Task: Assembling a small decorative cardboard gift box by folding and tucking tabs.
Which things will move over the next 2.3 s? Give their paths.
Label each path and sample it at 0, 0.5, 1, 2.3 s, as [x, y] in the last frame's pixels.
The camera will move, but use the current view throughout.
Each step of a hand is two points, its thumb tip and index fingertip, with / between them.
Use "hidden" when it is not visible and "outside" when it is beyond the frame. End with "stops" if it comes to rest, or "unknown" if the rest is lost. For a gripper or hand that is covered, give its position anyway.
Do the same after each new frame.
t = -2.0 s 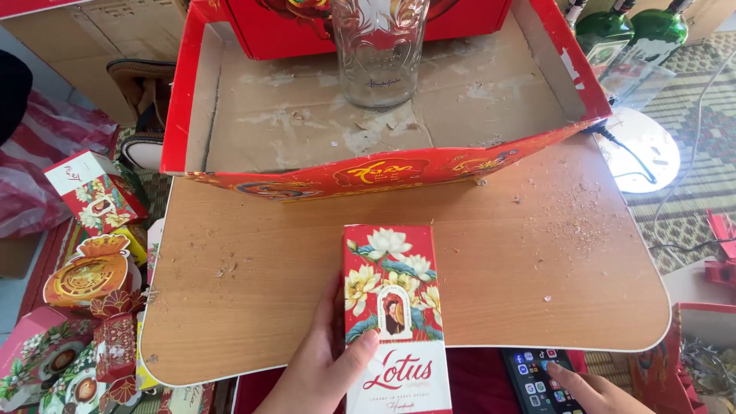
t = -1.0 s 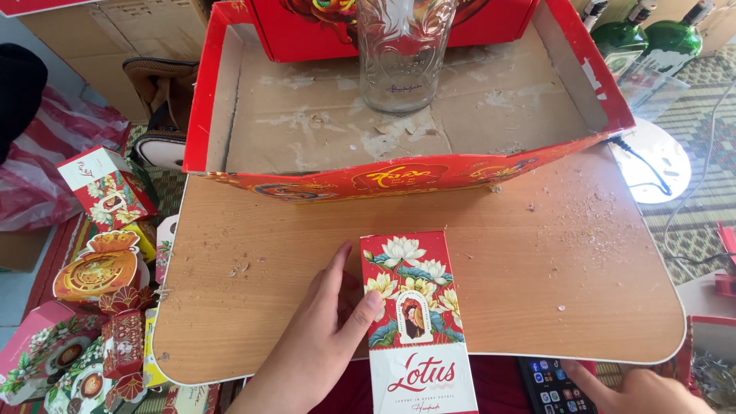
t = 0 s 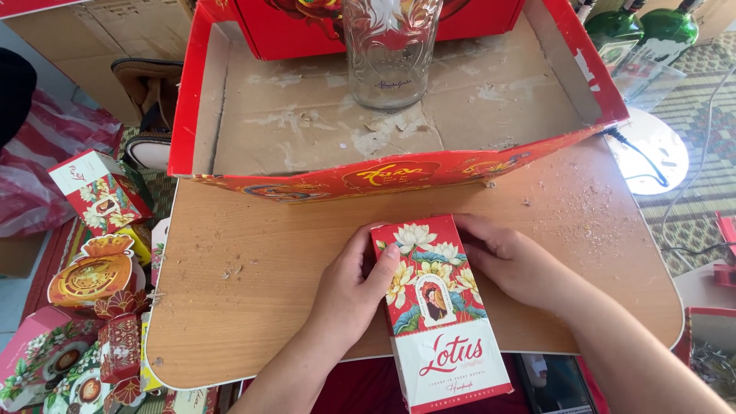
red and white Lotus gift box: [438, 313] [440, 319] [437, 324] [421, 337]
right hand: [465, 256]/[443, 228] [469, 255]/[446, 237] [470, 254]/[450, 231] [485, 266]/[474, 259]

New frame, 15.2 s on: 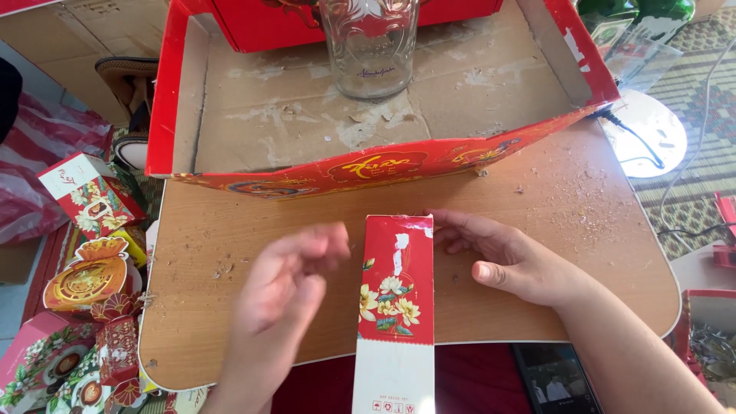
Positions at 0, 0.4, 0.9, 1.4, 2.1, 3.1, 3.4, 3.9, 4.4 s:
red and white Lotus gift box: [397, 316] [412, 316] [421, 317] [433, 306] [434, 304] stops
left hand: [320, 292]/[325, 260] [391, 284]/[381, 215] [393, 284]/[390, 223] [400, 278]/[373, 220] [402, 272]/[390, 218] stops
right hand: [472, 270]/[433, 220] [451, 266]/[435, 230] [456, 274]/[464, 256] [461, 266]/[460, 264] [461, 265]/[464, 256] [472, 276]/[464, 260] [475, 277]/[468, 265] [479, 269]/[474, 268] [487, 266]/[475, 264]

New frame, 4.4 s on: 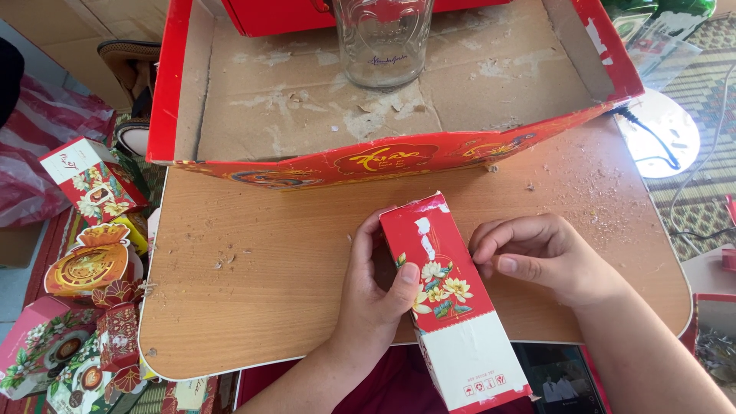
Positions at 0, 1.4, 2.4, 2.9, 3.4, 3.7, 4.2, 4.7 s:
red and white Lotus gift box: [450, 305] [450, 304] [492, 342] [467, 338] stops
left hand: [414, 269]/[398, 214] [412, 271]/[396, 215] [469, 331]/[438, 253] [433, 271]/[442, 249] [419, 261]/[442, 252] [417, 261]/[436, 250] [415, 265]/[446, 250] [419, 265]/[446, 255]
right hand: [500, 267]/[487, 265] [506, 260]/[476, 241] [504, 295]/[446, 244] [485, 291]/[447, 247] [486, 288]/[447, 254] [486, 287]/[449, 249] [487, 287]/[448, 250] [490, 296]/[442, 254]

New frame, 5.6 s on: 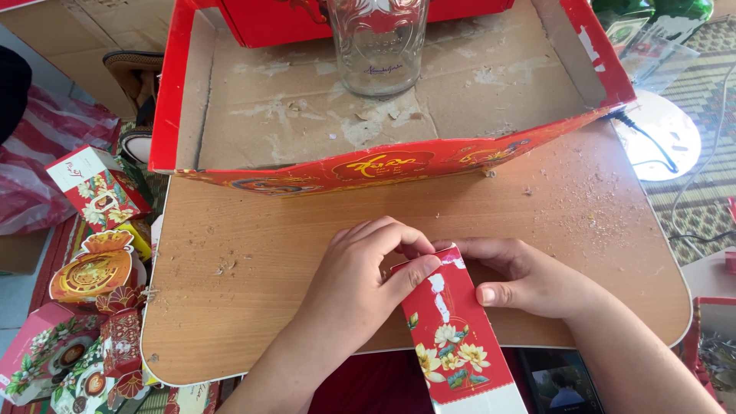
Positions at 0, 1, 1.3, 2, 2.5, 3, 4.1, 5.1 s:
red and white Lotus gift box: [455, 345] [432, 354] [434, 355] [445, 361] [456, 367] [459, 368] [440, 340] [411, 368]
left hand: [435, 265]/[425, 261] [398, 271]/[394, 268] [401, 273]/[400, 265] [415, 284]/[414, 271] [417, 294]/[415, 291] [407, 298]/[416, 296] [343, 256]/[353, 230] [382, 305]/[392, 296]
right hand: [476, 298]/[442, 259] [462, 299]/[435, 263] [462, 295]/[438, 264] [475, 303]/[438, 263] [475, 314]/[436, 284] [474, 321]/[439, 295] [497, 282]/[454, 246] [467, 305]/[453, 304]

